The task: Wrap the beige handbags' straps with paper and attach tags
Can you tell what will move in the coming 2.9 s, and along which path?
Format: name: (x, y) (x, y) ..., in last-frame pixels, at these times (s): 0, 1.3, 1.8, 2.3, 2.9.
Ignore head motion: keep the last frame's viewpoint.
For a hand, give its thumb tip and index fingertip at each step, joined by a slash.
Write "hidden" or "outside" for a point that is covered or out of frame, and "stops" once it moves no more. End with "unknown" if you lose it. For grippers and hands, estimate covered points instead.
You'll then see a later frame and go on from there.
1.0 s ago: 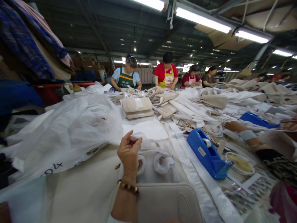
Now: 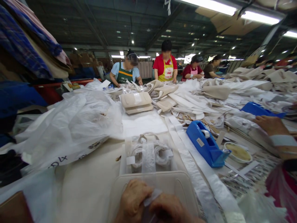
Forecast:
translucent white paper strip: (149, 180) (153, 194) (151, 185) (153, 182) (155, 176)
left hand: (148, 193)/(153, 188) outside (142, 185)/(149, 183) (148, 186)/(154, 176) (149, 184)/(155, 175)
right hand: (152, 219)/(148, 218) (167, 213)/(161, 194) (161, 200)/(154, 178) (161, 186)/(154, 171) (158, 155)/(155, 158)

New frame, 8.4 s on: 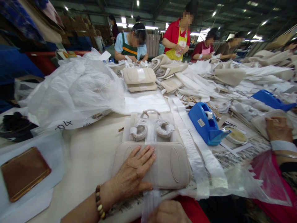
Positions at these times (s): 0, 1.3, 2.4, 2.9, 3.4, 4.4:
translucent white paper strip: (151, 173) (153, 161) (152, 148) stops
piece of clear tape: hidden hidden hidden (227, 138) (216, 145) (149, 141)
left hand: (148, 186)/(156, 157) (147, 180)/(149, 180) unknown

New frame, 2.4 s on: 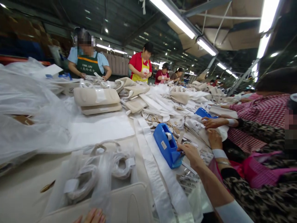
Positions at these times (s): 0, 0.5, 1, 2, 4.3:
piece of clear tape: hidden (183, 163) (174, 176) (99, 194) hidden
right hand: (177, 142)/(177, 151) (189, 162)/(187, 166) (177, 179)/(179, 185) (98, 190)/(104, 179) (186, 171)/(189, 177)

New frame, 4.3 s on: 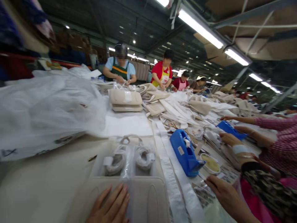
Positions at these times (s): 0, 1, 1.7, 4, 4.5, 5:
piece of clear tape: (202, 177) (131, 174) hidden hidden hidden hidden
right hand: (205, 179)/(208, 187) (130, 175)/(133, 169) (136, 217)/(130, 210) (195, 120)/(195, 120) (202, 110)/(201, 112) (198, 117)/(199, 118)

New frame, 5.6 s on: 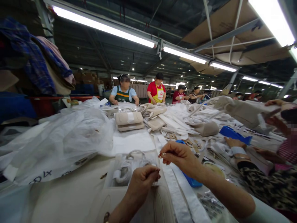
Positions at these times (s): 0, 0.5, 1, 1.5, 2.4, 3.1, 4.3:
brown hang tag with string: (157, 186) (153, 194) (173, 168) (142, 155) (145, 148) (143, 157) (145, 149)
left hand: (158, 172)/(161, 175) (149, 162)/(153, 166) (141, 160)/(141, 157) (140, 147)/(141, 148) (143, 151)/(142, 153) (145, 154)/(144, 147) (143, 155)/(144, 144)
right hand: (162, 156)/(162, 157) (155, 166)/(148, 154) (154, 150)/(156, 156) (142, 153)/(141, 154) (150, 148)/(149, 148) (142, 151)/(141, 155) (145, 153)/(144, 148)

